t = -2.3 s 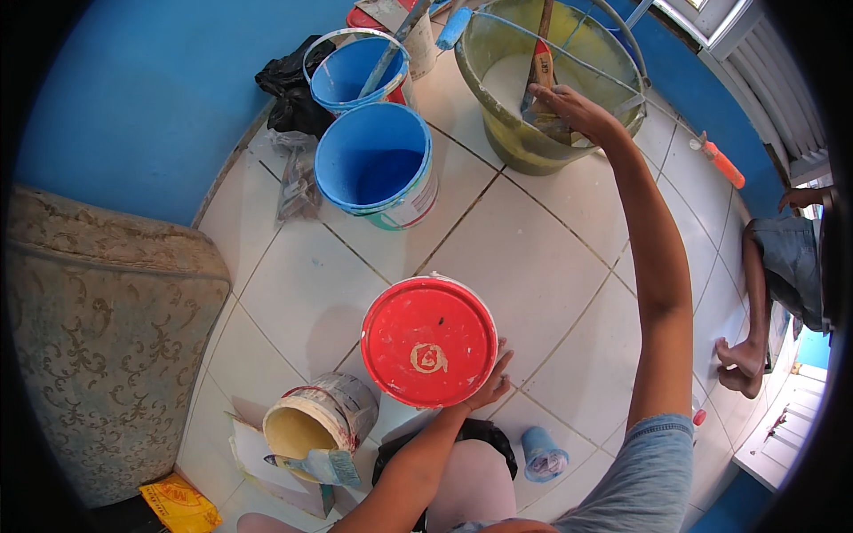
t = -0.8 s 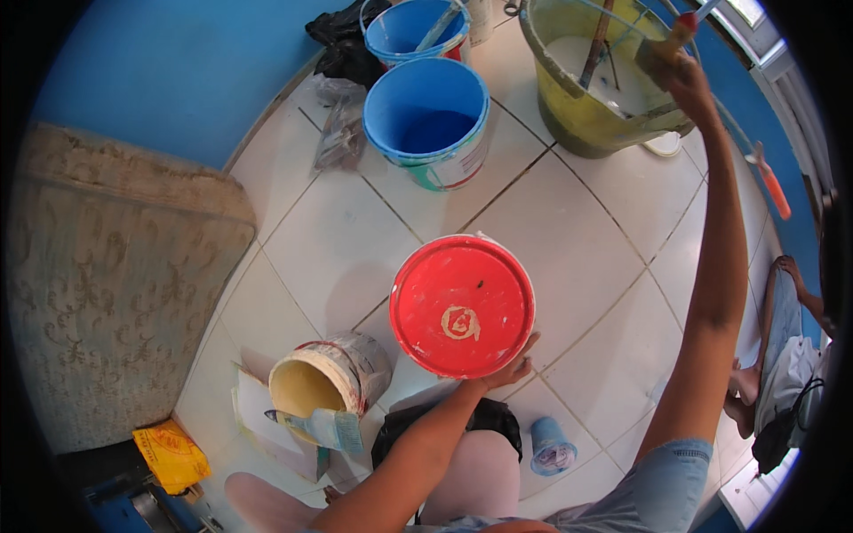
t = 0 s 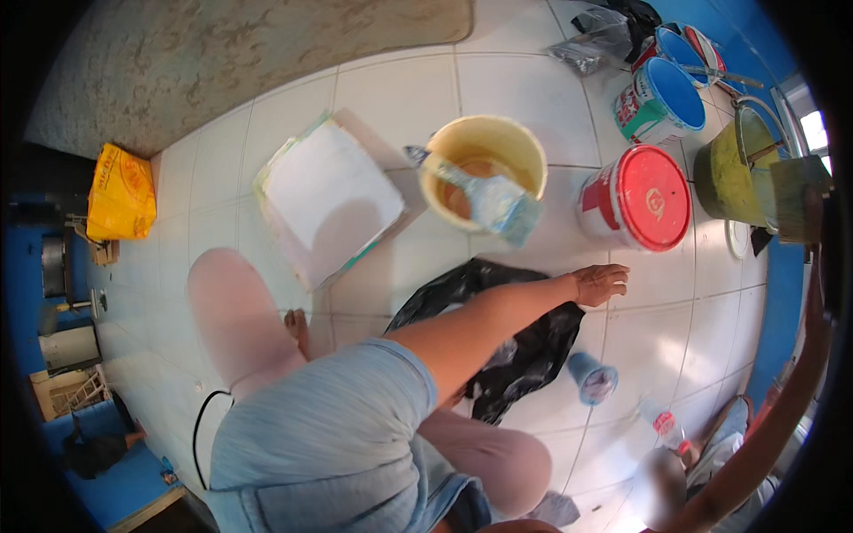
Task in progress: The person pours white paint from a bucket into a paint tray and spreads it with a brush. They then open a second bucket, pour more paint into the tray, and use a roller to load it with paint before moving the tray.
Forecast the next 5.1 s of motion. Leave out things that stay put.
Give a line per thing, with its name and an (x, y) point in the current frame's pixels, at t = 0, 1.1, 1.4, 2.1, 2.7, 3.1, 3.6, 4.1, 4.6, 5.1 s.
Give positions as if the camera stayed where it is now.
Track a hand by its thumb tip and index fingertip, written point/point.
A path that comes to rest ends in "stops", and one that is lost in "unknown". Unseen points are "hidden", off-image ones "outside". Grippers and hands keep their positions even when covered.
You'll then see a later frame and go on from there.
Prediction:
wooden paintbrush with red tip: (804, 200) (359, 197) (423, 147) (369, 114) (308, 151) (283, 173) stops
blue paint roller with orange handle: (808, 300) (280, 263) (274, 263) (289, 230) (278, 224) (272, 231) (279, 235) (344, 247) (379, 235) (389, 236)
left hand: (609, 297)/(624, 292) (292, 321)/(293, 313) (287, 318)/(290, 312) (295, 319)/(295, 313) (292, 312)/(291, 306) (290, 310)/(289, 305) (283, 289)/(286, 281) (358, 323)/(363, 319) (276, 271)/(286, 278) (277, 233)/(308, 239)
right hand: (817, 199)/(811, 191) (284, 212)/(301, 206) (358, 153)/(374, 144) (337, 123)/(352, 109) (279, 147)/(288, 142) (266, 174)/(268, 163) (308, 177)/(317, 169) (345, 272)/(345, 265) (393, 266)/(392, 250) (395, 250)/(400, 241)

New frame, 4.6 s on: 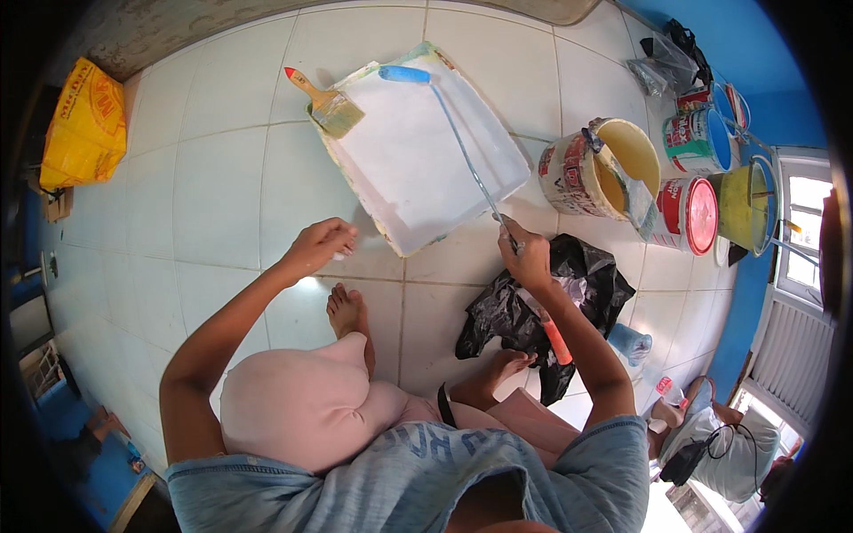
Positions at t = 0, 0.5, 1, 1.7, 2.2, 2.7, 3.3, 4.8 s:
white paint tray: (418, 149) (419, 150) (417, 148) (385, 131) (202, 115) hidden hidden hidden
left hand: (352, 228)/(354, 237) (349, 179)/(372, 190) (352, 172)/(380, 182) (309, 181)/(347, 183) (133, 306)/(212, 282) unknown
right hand: (503, 234)/(502, 217) (505, 218)/(507, 209) (533, 163)/(534, 160) (536, 157)/(535, 157) outside/(552, 30) unknown

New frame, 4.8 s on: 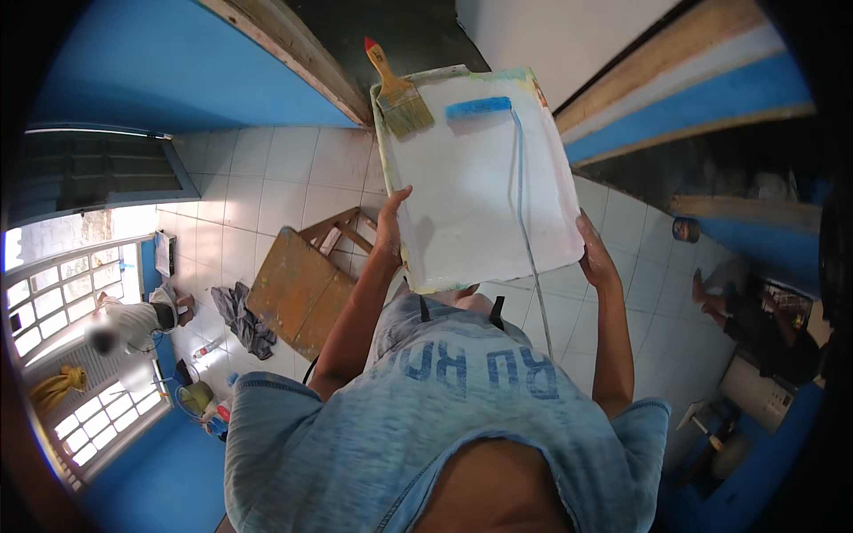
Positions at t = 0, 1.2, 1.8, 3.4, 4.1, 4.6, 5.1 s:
white paint tray: (477, 180) outside (421, 5) (411, 14) (416, 17) (409, 18) (414, 27)
wooden door with white and brown sides: (560, 47) (560, 47) (728, 136) hidden (815, 276) (762, 287) (729, 259)
left hand: (408, 188)/(421, 192) outside (354, 6)/(367, 12) outside/(391, 2) outside outside/(425, 5) (367, 0)/(386, 13)
right hand: (577, 216)/(565, 204) outside/(510, 0) (554, 44)/(570, 44) (654, 390)/(678, 448) (694, 390)/(694, 477) (681, 422)/(685, 487) (628, 445)/(682, 484)

